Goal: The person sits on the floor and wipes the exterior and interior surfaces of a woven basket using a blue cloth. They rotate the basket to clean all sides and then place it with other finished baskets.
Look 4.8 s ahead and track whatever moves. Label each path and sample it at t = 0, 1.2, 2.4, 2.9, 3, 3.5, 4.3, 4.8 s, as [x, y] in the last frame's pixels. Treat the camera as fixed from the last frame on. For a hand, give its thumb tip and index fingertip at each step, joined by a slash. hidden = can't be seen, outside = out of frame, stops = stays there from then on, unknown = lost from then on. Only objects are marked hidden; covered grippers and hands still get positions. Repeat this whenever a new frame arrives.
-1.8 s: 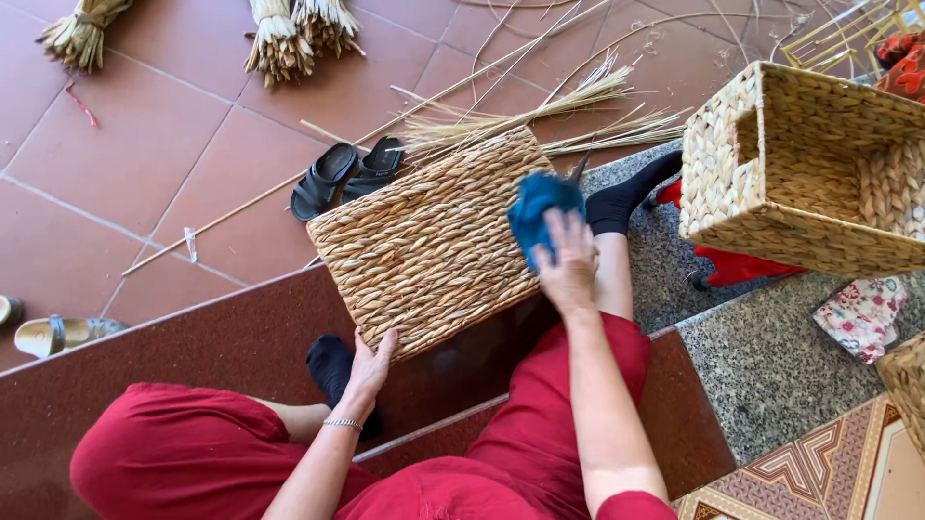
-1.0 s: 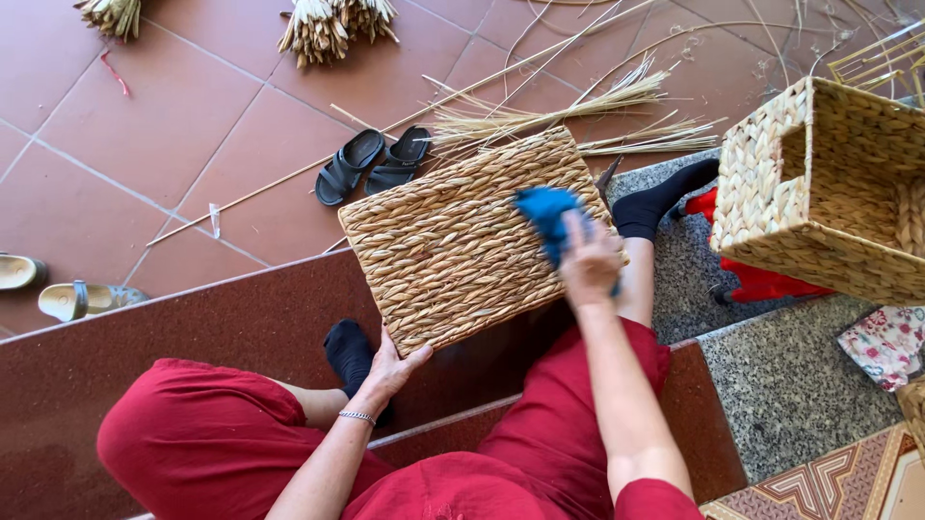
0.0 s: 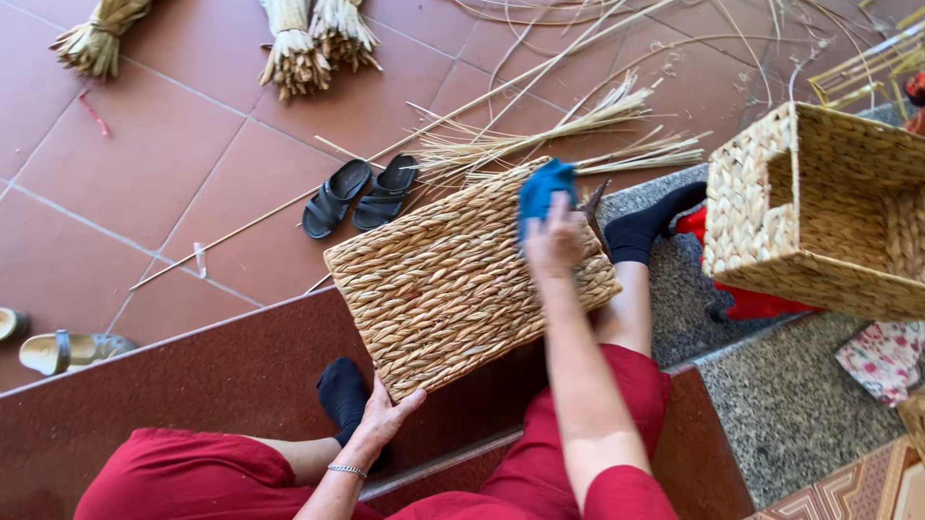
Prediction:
blue cloth: [546, 196] [575, 239] [552, 225] [452, 263] [541, 212] [381, 313] [415, 286] [615, 219]
rectangular woven basket: [465, 277] [439, 288] [465, 274] [469, 281] [461, 283] [505, 256] [495, 259] [484, 259]
left hand: [422, 392]/[394, 356] [331, 288]/[323, 281] [351, 330]/[347, 308] [354, 332]/[358, 313] [362, 331]/[363, 315] [364, 312]/[378, 294] [357, 304]/[367, 290] [450, 370]/[455, 350]
right hand: [532, 222]/[555, 194] [578, 247]/[595, 236] [529, 261]/[552, 223] [500, 284]/[478, 256] [562, 234]/[562, 203] [390, 347]/[369, 313] [429, 325]/[413, 291] [609, 244]/[645, 217]

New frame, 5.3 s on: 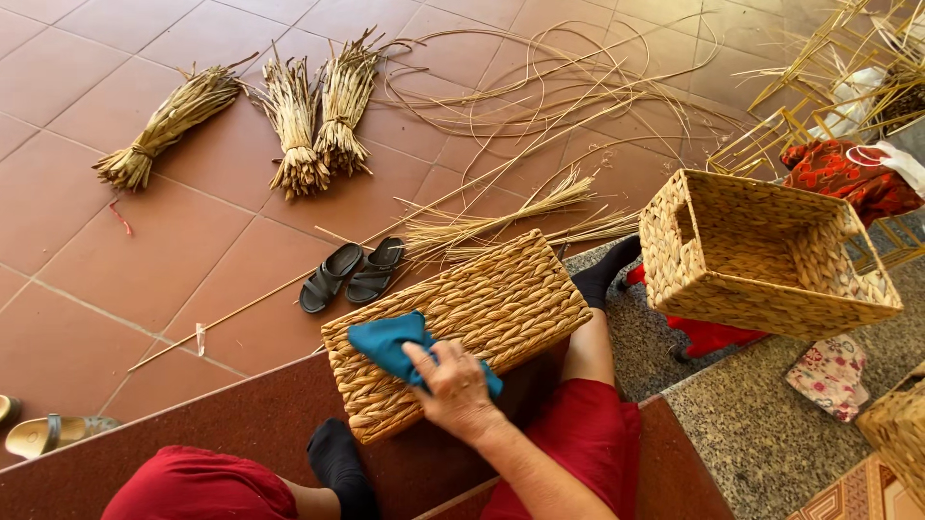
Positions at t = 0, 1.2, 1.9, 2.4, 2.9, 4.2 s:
blue cloth: [402, 345] [548, 279] [442, 339] [416, 311] [515, 283] [397, 361]
rectangular woven basket: [457, 329] [433, 334] [441, 331] [446, 342] [445, 371] [421, 326]
left hand: [447, 457]/[453, 422] [351, 372]/[292, 352] [319, 377]/[307, 359] [324, 402]/[307, 382] [344, 428]/[314, 405] [290, 384]/[290, 364]
right hand: [412, 386]/[408, 344] [552, 300]/[568, 272] [467, 357]/[465, 327] [398, 341]/[400, 319] [533, 298]/[532, 267] [396, 418]/[396, 383]

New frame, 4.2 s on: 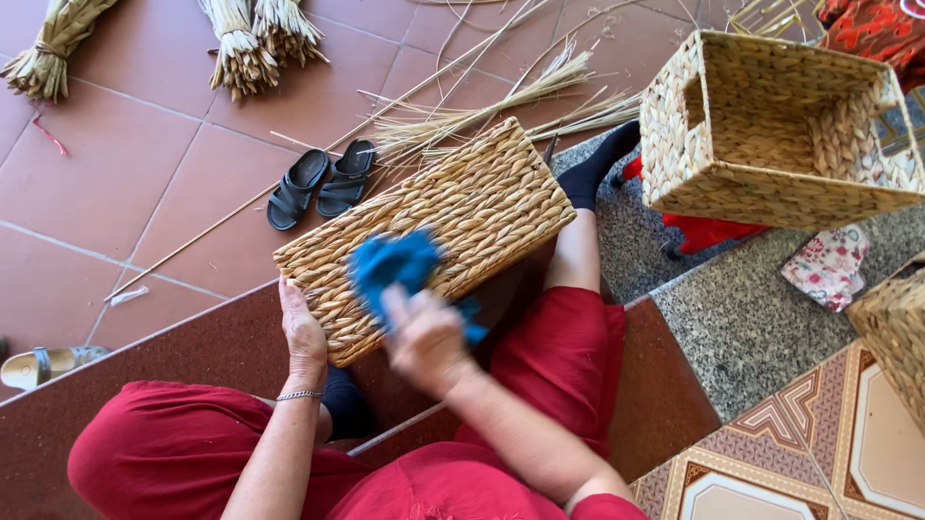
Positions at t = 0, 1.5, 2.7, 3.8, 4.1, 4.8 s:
blue cloth: [396, 273] [352, 278] [567, 186] [605, 200] [477, 273] [629, 207]
rectangular woven basket: [426, 238] [445, 241] [449, 241] [461, 285] [472, 292] [474, 284]
left hand: [291, 293]/[291, 273] [302, 292]/[314, 272] [343, 291]/[355, 280] [399, 227]/[411, 262] [404, 234]/[409, 266] [408, 211]/[419, 232]
right hand: [396, 329]/[395, 295] [348, 327]/[328, 305] [576, 227]/[603, 192] [610, 225]/[636, 199] [461, 333]/[479, 296] [632, 227]/[662, 217]

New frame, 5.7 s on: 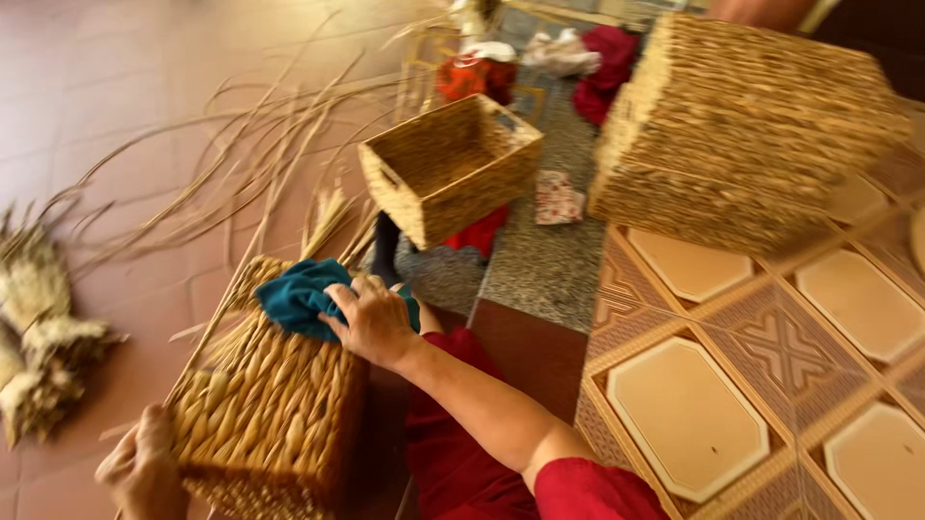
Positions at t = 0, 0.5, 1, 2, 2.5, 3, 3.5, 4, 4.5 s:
blue cloth: [308, 296] [347, 291] [346, 297] [431, 339] [701, 271] [794, 306] [810, 394] [707, 356] [625, 346]
rectangular woven basket: [267, 390] [274, 383] [282, 378] [311, 375] [532, 317] [581, 304] [657, 289] [626, 300] [622, 299]
left hand: [155, 404]/[177, 411] [164, 372]/[170, 377] [195, 339]/[179, 361] [185, 342]/[182, 350] [525, 332]/[522, 307] [806, 325]/[814, 322] [669, 354]/[688, 340] [528, 288]/[524, 285] [513, 292]/[505, 289]
right hand: [318, 320]/[327, 292] [352, 306]/[370, 284] [355, 314]/[371, 292] [439, 313]/[424, 307] [705, 281]/[717, 272] [797, 328]/[804, 320] [829, 388]/[843, 387] [673, 369]/[690, 352] [657, 383]/[646, 351]

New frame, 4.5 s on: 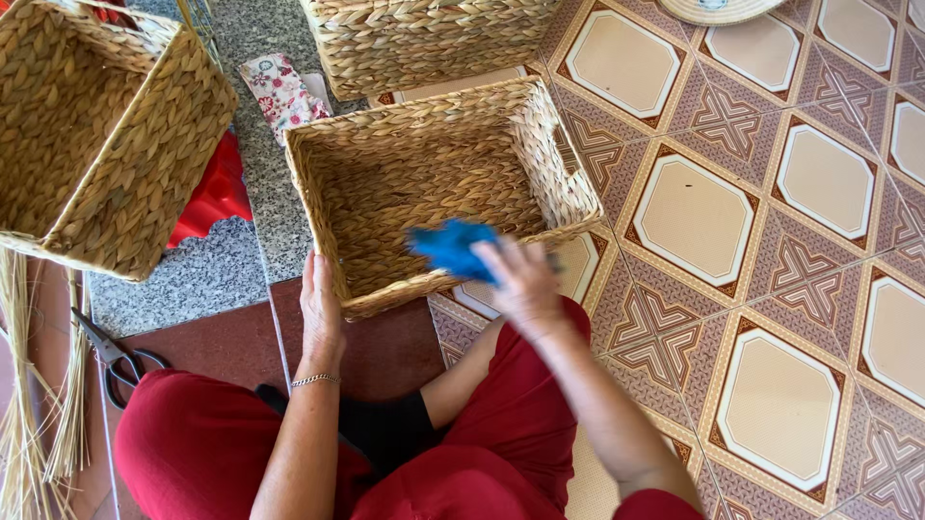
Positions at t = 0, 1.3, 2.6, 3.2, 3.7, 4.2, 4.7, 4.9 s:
blue cloth: [460, 250] [285, 197] [533, 95] [563, 202] [364, 270] [543, 239] [512, 233] [587, 220]
rectangular woven basket: [438, 191] [448, 185] [428, 194] [434, 202] [449, 191] [446, 200] [502, 170] [588, 171]
left hand: [318, 259]/[314, 248] [302, 282]/[333, 260] [325, 274]/[313, 255] [323, 273]/[318, 253] [326, 276]/[326, 256] [333, 270]/[323, 252] [407, 250]/[385, 211] [493, 240]/[464, 186]
right hand: [504, 266]/[479, 246] [293, 216]/[281, 194] [538, 105]/[554, 100] [546, 254]/[556, 220] [391, 309]/[372, 278] [535, 267]/[543, 234] [519, 252]/[508, 226] [591, 233]/[592, 209]

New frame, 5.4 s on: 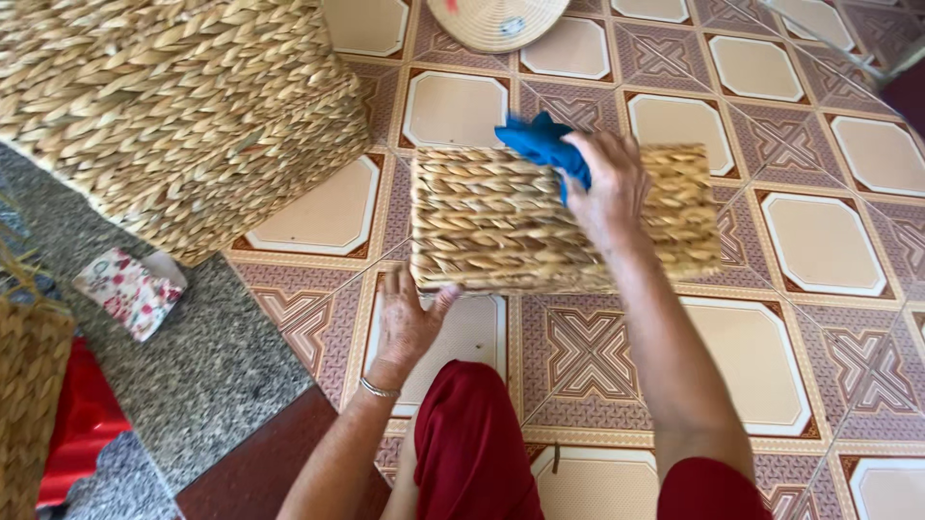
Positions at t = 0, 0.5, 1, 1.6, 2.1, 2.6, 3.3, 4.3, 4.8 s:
blue cloth: [546, 149] [523, 191] [557, 167] [485, 176] [621, 162] [667, 161] [672, 161] [666, 146] [478, 116]
rectangular woven basket: [561, 217] [548, 211] [556, 210] [564, 203] [567, 199] [587, 205] stops
rectangular woven basket: [152, 87] [152, 87] [152, 87] [152, 87] [152, 87] [152, 87] [148, 34] [210, 133] [187, 169]
left hand: [462, 293]/[411, 255] [443, 264]/[409, 226] [454, 267]/[415, 227] [457, 266]/[413, 220] [467, 254]/[435, 203] [408, 187]/[379, 134] [157, 174]/[92, 109] [253, 267]/[105, 171] [216, 320]/[4, 265]
right hand: [557, 167]/[557, 135] [525, 225]/[537, 210] [522, 198]/[516, 187] [496, 197]/[513, 124] [633, 178]/[653, 156] [676, 194]/[701, 174] [686, 207]/[706, 185] [669, 160]/[689, 138] [468, 89]/[468, 68]

